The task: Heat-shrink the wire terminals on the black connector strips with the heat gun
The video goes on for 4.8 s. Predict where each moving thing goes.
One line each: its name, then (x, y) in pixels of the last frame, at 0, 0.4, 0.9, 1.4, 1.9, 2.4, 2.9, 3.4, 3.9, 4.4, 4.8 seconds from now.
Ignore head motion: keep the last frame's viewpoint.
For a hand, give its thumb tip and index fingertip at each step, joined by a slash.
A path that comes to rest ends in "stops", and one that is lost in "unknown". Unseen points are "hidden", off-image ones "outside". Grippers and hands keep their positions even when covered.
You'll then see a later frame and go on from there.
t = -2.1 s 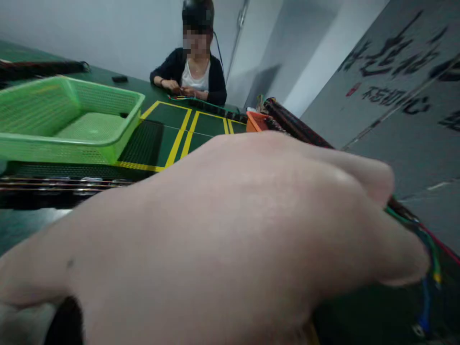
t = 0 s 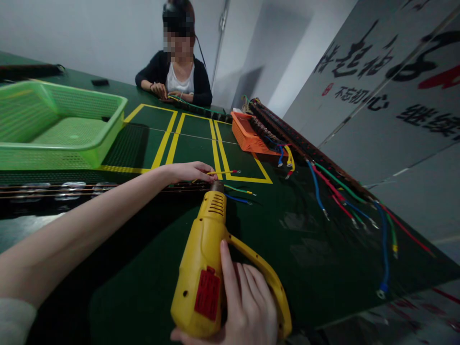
yellow heat gun: (207, 266) (228, 253) (251, 244) (246, 247) (215, 264) (215, 262) (211, 268) (196, 281) (216, 276) (248, 257) (247, 257)
left hand: (217, 181)/(216, 182) (216, 182)/(217, 182) (218, 180)/(217, 184) (218, 177)/(218, 183) (220, 176)/(219, 183) (200, 182)/(199, 184) (198, 181)/(198, 182) (196, 186)/(198, 185) (201, 186)/(200, 186) stops
right hand: (172, 344)/(230, 243) (202, 310)/(248, 236) (232, 278)/(273, 231) (226, 283)/(269, 233) (185, 326)/(237, 242) (185, 323)/(236, 236) (176, 340)/(231, 244) (173, 329)/(219, 254) outside/(235, 252) (224, 312)/(264, 242) (222, 308)/(264, 243)

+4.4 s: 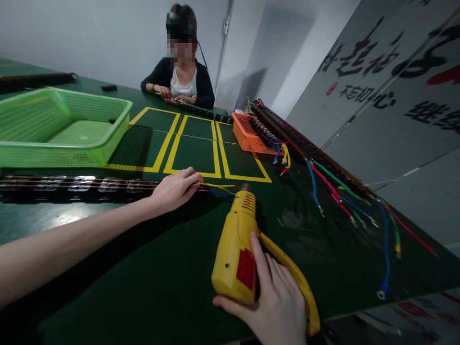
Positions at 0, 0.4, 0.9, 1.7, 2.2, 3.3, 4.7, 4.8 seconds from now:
yellow heat gun: (239, 249) (239, 249) (193, 266) (219, 256) (232, 252) (196, 270) (196, 268) (186, 272)
right hand: (215, 300)/(256, 235) (213, 297)/(256, 235) (163, 334)/(216, 243) (191, 321)/(236, 240) (205, 304)/(249, 239) (165, 341)/(214, 247) (158, 339)/(217, 246) outside/(208, 248)

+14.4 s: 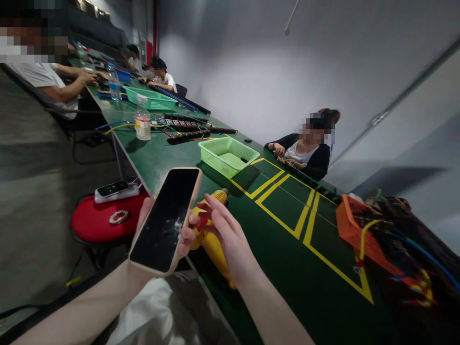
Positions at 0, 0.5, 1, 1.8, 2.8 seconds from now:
smartphone in beige case: (167, 219) (183, 234) (183, 240) (180, 245) (181, 235)
left hand: (156, 200)/(189, 203) (167, 209)/(203, 225) (166, 213)/(208, 247) (166, 216)/(207, 248) (162, 215)/(200, 221)
right hand: (214, 209)/(205, 197) (206, 215)/(196, 211) (207, 221)/(193, 218) (205, 223)/(195, 222) (191, 246)/(212, 196)

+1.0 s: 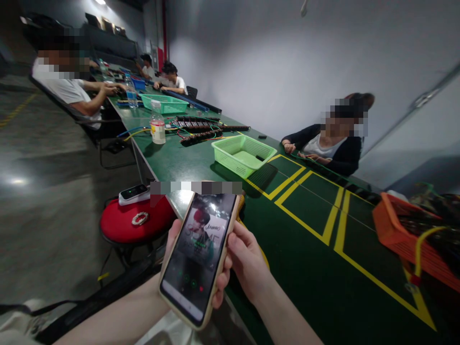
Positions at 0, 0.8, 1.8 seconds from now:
left hand: (183, 222)/(228, 261) (182, 225)/(228, 263) (178, 223)/(218, 229)
right hand: (226, 233)/(211, 227) (224, 233)/(212, 230) (211, 261)/(229, 202)

